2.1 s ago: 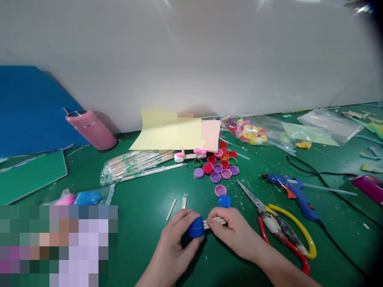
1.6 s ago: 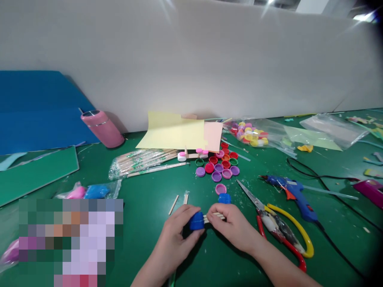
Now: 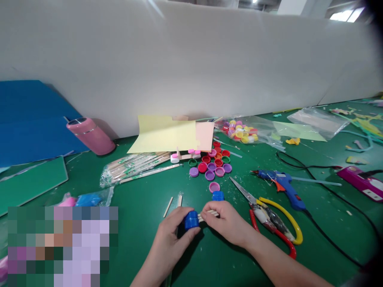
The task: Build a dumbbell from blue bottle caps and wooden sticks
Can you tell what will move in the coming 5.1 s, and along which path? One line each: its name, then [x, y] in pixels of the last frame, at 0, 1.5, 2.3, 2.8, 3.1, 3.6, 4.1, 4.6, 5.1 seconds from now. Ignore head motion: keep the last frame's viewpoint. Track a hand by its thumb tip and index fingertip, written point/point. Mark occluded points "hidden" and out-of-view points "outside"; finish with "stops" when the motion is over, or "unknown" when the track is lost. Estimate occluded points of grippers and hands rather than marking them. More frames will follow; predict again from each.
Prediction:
right hand: [202, 214]/[206, 224] [204, 211]/[205, 222] [204, 212]/[207, 222] [204, 212]/[207, 222] [204, 212]/[207, 221] [206, 207]/[205, 214] stops

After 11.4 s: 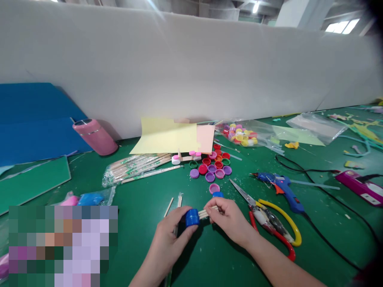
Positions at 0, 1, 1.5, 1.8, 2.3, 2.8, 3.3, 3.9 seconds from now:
blue bottle cap stack with wooden sticks attached: [197, 216] [198, 216] [198, 216] [198, 216] [195, 215] [188, 208] [178, 202] [172, 197]
left hand: [193, 225]/[194, 212] [192, 224]/[194, 212] [193, 225]/[194, 212] [193, 225]/[194, 212] [191, 224]/[192, 210] [183, 219]/[181, 203] [176, 212]/[172, 198] [169, 209]/[163, 196]
right hand: [205, 208]/[205, 214] [205, 208]/[205, 215] [206, 208]/[206, 215] [205, 208]/[206, 216] [216, 195]/[207, 207] [218, 198]/[217, 207] [325, 186]/[322, 202] [182, 286]/[184, 225]

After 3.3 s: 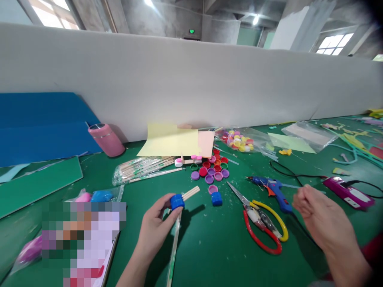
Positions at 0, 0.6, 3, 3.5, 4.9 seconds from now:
blue bottle cap stack with wooden sticks attached: [182, 199] [176, 195] [184, 198] [185, 199] [194, 206]
left hand: [180, 207]/[176, 196] [174, 205]/[169, 194] [183, 207]/[178, 198] [183, 209]/[179, 198] [191, 214]/[188, 203]
right hand: [304, 188]/[303, 201] [184, 270]/[186, 221] [264, 264]/[255, 238] outside/[204, 281] [300, 253]/[295, 233]

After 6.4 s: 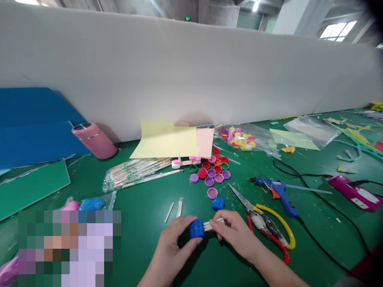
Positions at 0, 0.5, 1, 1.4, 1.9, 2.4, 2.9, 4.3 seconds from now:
blue bottle cap stack with wooden sticks attached: [203, 228] [203, 229] [200, 224] stops
blue bottle cap stack: [218, 204] [218, 204] [223, 204] [224, 220] [222, 219] stops
right hand: [209, 220]/[215, 233] [235, 205]/[231, 197] [225, 210]/[220, 200] [228, 226]/[219, 215] [226, 225]/[216, 213] [227, 226]/[215, 212] [229, 224]/[221, 214] [224, 224]/[215, 212]

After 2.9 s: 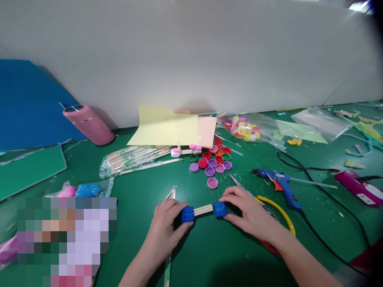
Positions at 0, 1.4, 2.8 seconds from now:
right hand: [227, 215]/[220, 204] [222, 214]/[214, 202] [223, 215]/[211, 201]

